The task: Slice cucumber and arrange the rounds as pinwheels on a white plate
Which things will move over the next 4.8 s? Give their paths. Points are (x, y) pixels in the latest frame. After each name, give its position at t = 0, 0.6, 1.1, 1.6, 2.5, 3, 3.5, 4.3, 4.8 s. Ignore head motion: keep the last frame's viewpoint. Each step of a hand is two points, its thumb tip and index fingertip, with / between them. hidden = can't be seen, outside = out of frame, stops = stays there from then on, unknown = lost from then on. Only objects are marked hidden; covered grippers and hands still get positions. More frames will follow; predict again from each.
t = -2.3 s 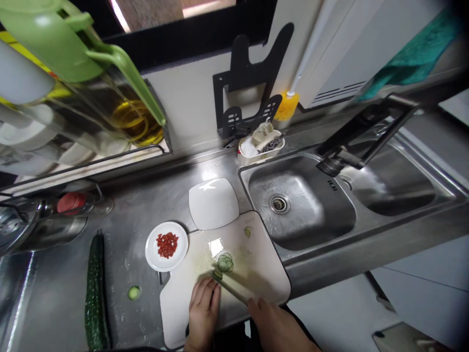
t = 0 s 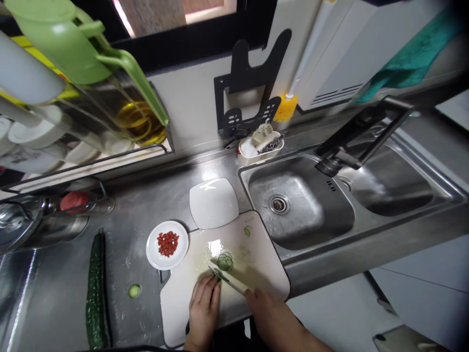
kitchen cleaver: (230, 280) (233, 288) (232, 285) (229, 282) (221, 275) (223, 273) (224, 281) (242, 280) (246, 294)
partly cut cucumber: (215, 278) (215, 278) (215, 277) (214, 278) (213, 280) (185, 292) (159, 290) (161, 309) (161, 309)
left hand: (216, 287)/(219, 278) (215, 287)/(218, 281) (216, 289)/(220, 281) (214, 289)/(220, 282) (215, 287)/(219, 280) (190, 288)/(186, 279) (163, 284)/(155, 276) (237, 295)/(238, 279) (207, 271)/(209, 258)
right hand: (265, 306)/(249, 303) (267, 313)/(252, 313) (263, 310)/(249, 311) (259, 306)/(246, 306) (248, 298)/(239, 295) (253, 293)/(242, 291) (257, 297)/(243, 292) (269, 297)/(249, 279) (284, 319)/(262, 299)

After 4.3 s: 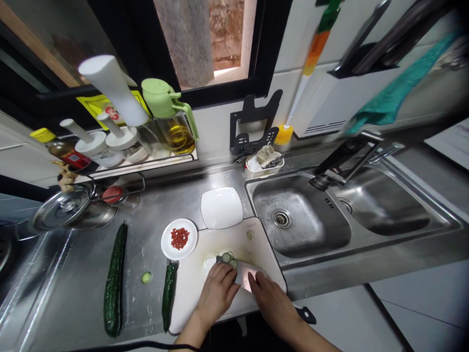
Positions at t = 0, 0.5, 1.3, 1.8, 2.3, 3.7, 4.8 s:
kitchen cleaver: (243, 275) (245, 287) (240, 283) (228, 276) (228, 276) (242, 286) (237, 279)
cucumber slice: (219, 259) (217, 258) (214, 265) (213, 266) (213, 266) (196, 264) (196, 264)
cucumber slice: hidden hidden hidden hidden hidden (226, 259) (217, 268)
left hand: (237, 284)/(239, 271) (212, 263)/(215, 253) (207, 267)/(210, 267) (206, 267)/(210, 269) (206, 266)/(210, 270) (224, 263)/(228, 256) (211, 268)/(215, 267)
right hand: (266, 291)/(249, 275) (278, 310)/(259, 293) (273, 308)/(259, 302) (255, 300)/(241, 292) (252, 299)/(239, 293) (272, 311)/(256, 299) (268, 305)/(252, 298)

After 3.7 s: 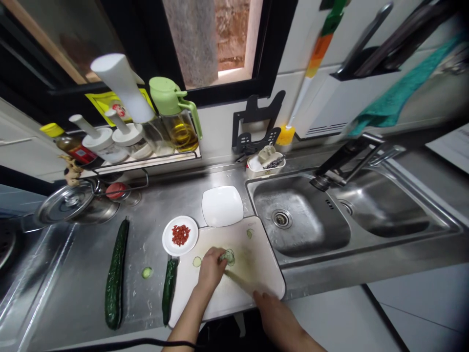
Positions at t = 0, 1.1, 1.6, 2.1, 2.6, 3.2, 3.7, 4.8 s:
kitchen cleaver: (241, 283) (236, 276) (232, 273) (232, 274) (241, 282) (242, 284) (242, 283) (236, 276)
cucumber slice: (226, 256) (217, 265) (216, 264) (217, 265) (198, 261) stops
cucumber slice: hidden hidden hidden hidden hidden (224, 257) (223, 259) (220, 267)
left hand: (224, 260)/(228, 254) (211, 264)/(215, 264) (209, 264)/(214, 263) (209, 265)/(215, 263) (192, 262)/(194, 260) (221, 260)/(225, 257) (220, 261)/(223, 261) (213, 266)/(217, 268)
right hand: (271, 307)/(255, 296) (267, 302)/(251, 294) (257, 295)/(244, 289) (257, 298)/(244, 288) (271, 308)/(256, 298) (273, 309)/(258, 301) (272, 309)/(256, 298) (260, 301)/(248, 291)

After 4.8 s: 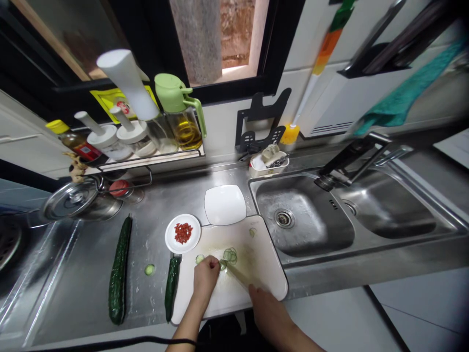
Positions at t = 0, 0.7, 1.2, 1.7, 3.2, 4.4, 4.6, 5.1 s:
kitchen cleaver: (239, 275) (238, 275) (245, 282) (246, 283) (246, 282) (236, 273) stops
cucumber slice: (223, 265) (223, 264) (206, 260) (201, 259) stops
cucumber slice: hidden hidden hidden hidden (228, 257) (221, 264) stops
left hand: (215, 264)/(219, 266) (215, 264)/(219, 267) (202, 261)/(204, 262) (198, 258)/(199, 255) (223, 258)/(227, 259) (213, 263)/(217, 267) stops
right hand: (262, 300)/(250, 290) (261, 305)/(250, 292) (275, 309)/(261, 302) (274, 309)/(260, 299) (276, 309)/(262, 299) (260, 298)/(247, 288) stops

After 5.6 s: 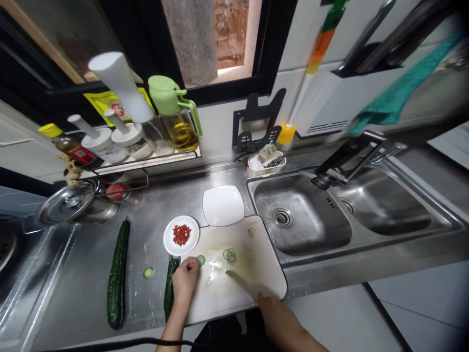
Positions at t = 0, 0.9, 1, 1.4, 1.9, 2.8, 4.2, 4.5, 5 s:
kitchen cleaver: (243, 283) (245, 283) (245, 283) (245, 283) (244, 281) (235, 274) (242, 280) stops
cucumber slice: hidden (231, 256) (231, 256) (230, 257) (222, 266) (220, 265) (204, 256) (199, 260) (199, 260)
left hand: (196, 262)/(198, 263) (227, 261)/(230, 259) (227, 261)/(230, 260) (226, 261)/(230, 262) (216, 266)/(218, 268) (213, 265)/(216, 265) (205, 257)/(205, 256) (226, 259)/(228, 258) (226, 260)/(229, 256)
right hand: (272, 310)/(257, 298) (274, 309)/(261, 302) (274, 310)/(261, 302) (273, 306)/(260, 299) (275, 305)/(261, 299) (257, 299)/(246, 291) (270, 307)/(257, 301) stops

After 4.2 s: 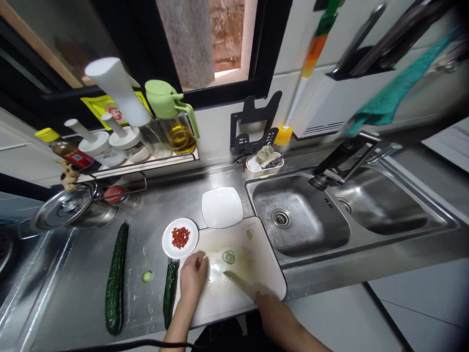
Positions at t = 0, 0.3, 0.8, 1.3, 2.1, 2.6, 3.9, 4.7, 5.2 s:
kitchen cleaver: (241, 283) (242, 283) (242, 283) (241, 283) (236, 275) (236, 276) hidden (243, 283) (243, 283)
cucumber slice: hidden (228, 257) (228, 257) (225, 262) (220, 264) (221, 264) (198, 263) stops
left hand: (204, 259)/(204, 259) (225, 261)/(227, 261) (225, 262)/(228, 258) (220, 262)/(223, 264) (213, 266)/(216, 266) (213, 266)/(217, 266) (221, 260)/(223, 255) (223, 260)/(225, 256) (222, 260)/(226, 259)
right hand: (270, 309)/(257, 303) (270, 309)/(257, 301) (270, 309)/(258, 302) (271, 308)/(258, 301) (259, 297)/(248, 293) (258, 300)/(247, 294) unknown

